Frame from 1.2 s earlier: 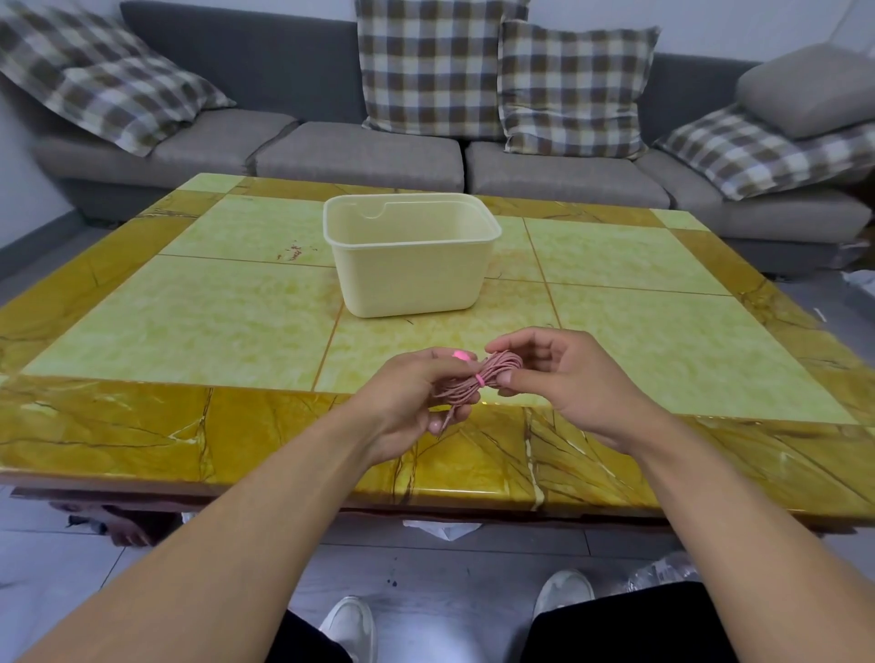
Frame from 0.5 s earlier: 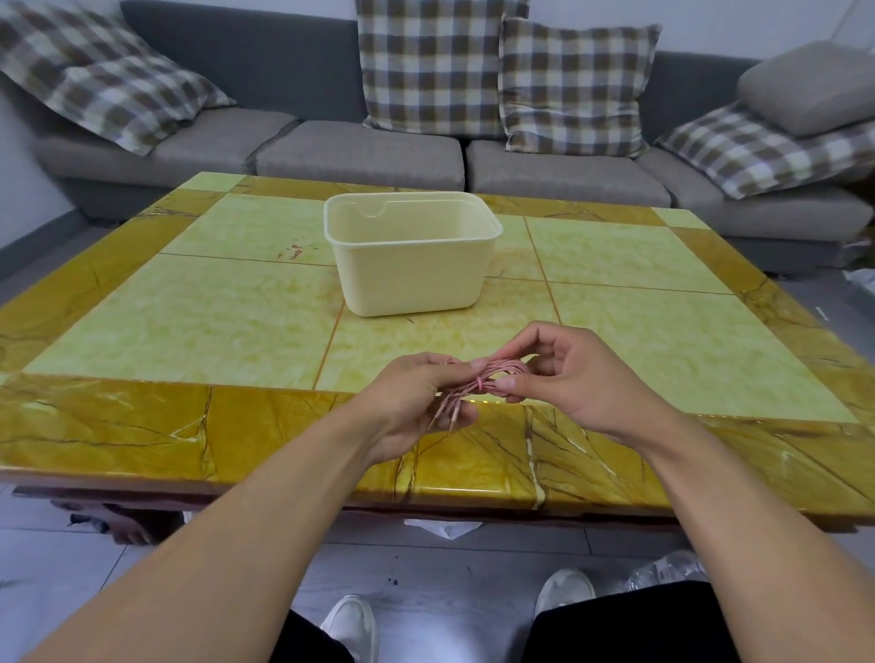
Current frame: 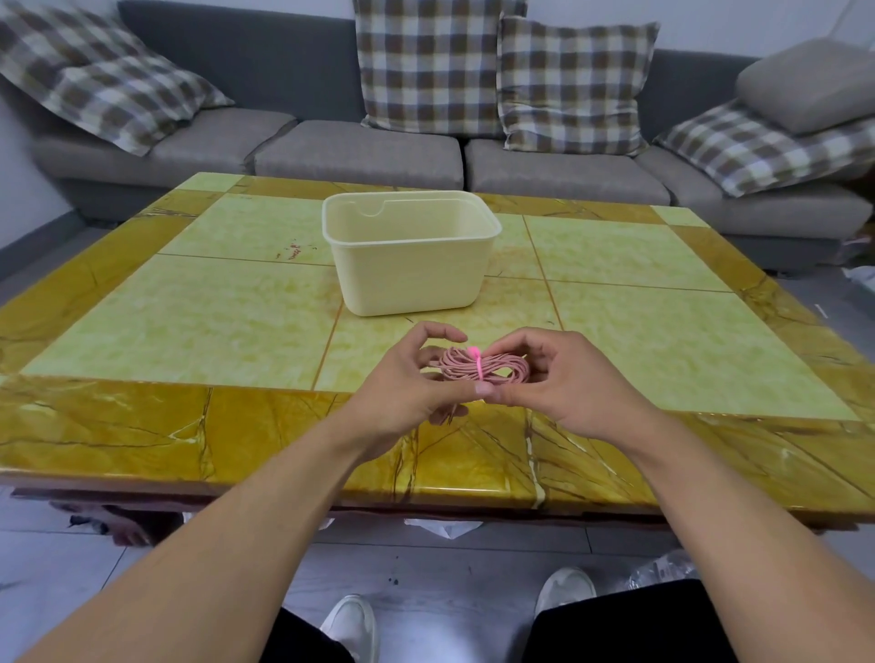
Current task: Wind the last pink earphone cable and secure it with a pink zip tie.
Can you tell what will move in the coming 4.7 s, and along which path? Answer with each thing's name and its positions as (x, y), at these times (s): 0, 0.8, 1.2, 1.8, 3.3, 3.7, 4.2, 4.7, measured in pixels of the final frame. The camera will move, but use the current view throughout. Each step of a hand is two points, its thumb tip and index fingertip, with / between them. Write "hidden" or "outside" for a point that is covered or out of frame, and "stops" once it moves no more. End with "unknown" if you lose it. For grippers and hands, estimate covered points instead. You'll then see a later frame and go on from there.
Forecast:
pink earphone cable bundle with pink tie: (480, 366) (493, 365) (485, 355) (467, 310) (466, 322) (492, 243) (539, 217) (524, 239)
cream plastic storage box: (412, 253) (412, 253) (412, 253) (412, 253) (412, 253) (412, 253) (418, 235) (434, 284)
left hand: (492, 389)/(466, 347) (475, 366)/(462, 372) (477, 364)/(470, 358) (447, 329)/(471, 332) (439, 345)/(445, 334) (400, 276)/(405, 295) (397, 252)/(416, 262) (403, 344)/(415, 355)
right hand: (482, 399)/(483, 359) (494, 371)/(490, 354) (491, 338)/(479, 350) (467, 384)/(469, 364) (456, 344)/(460, 327) (472, 293)/(460, 302) (497, 279)/(469, 295) (465, 283)/(462, 282)

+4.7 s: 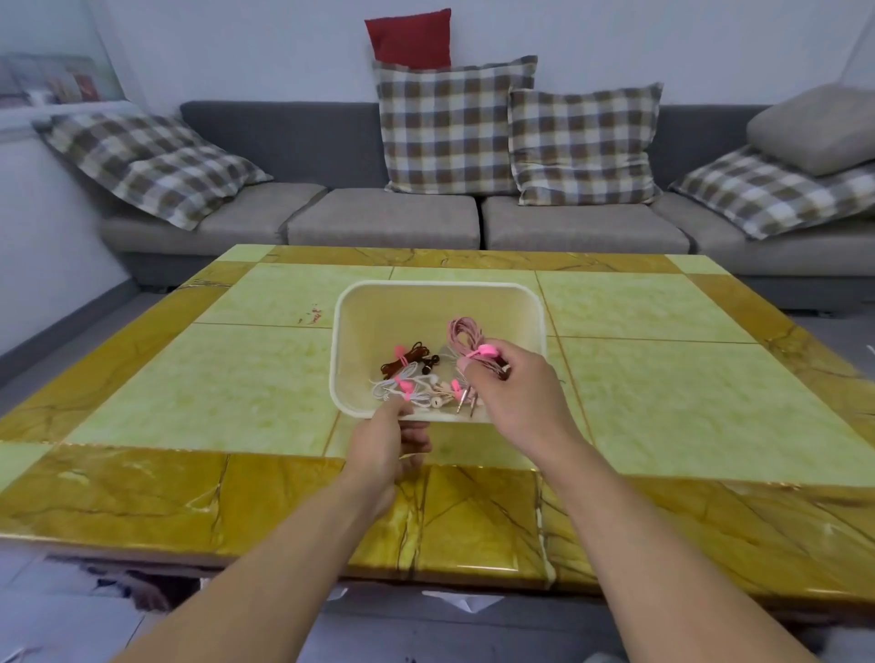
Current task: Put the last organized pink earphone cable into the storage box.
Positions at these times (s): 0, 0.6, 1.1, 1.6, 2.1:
pink earphone cable bundle with pink tie: (474, 353) (424, 354) (434, 369) (434, 369) hidden
cream plastic storage box: (437, 351) (452, 370) (450, 357) (458, 369) (414, 354)
left hand: (409, 410)/(421, 421) (412, 427)/(429, 440) (415, 400)/(439, 420) (404, 351)/(407, 378) (351, 334)/(368, 337)
right hand: (463, 354)/(462, 351) (450, 359)/(458, 357) (496, 348)/(473, 324) (553, 332)/(539, 324) (461, 349)/(454, 351)

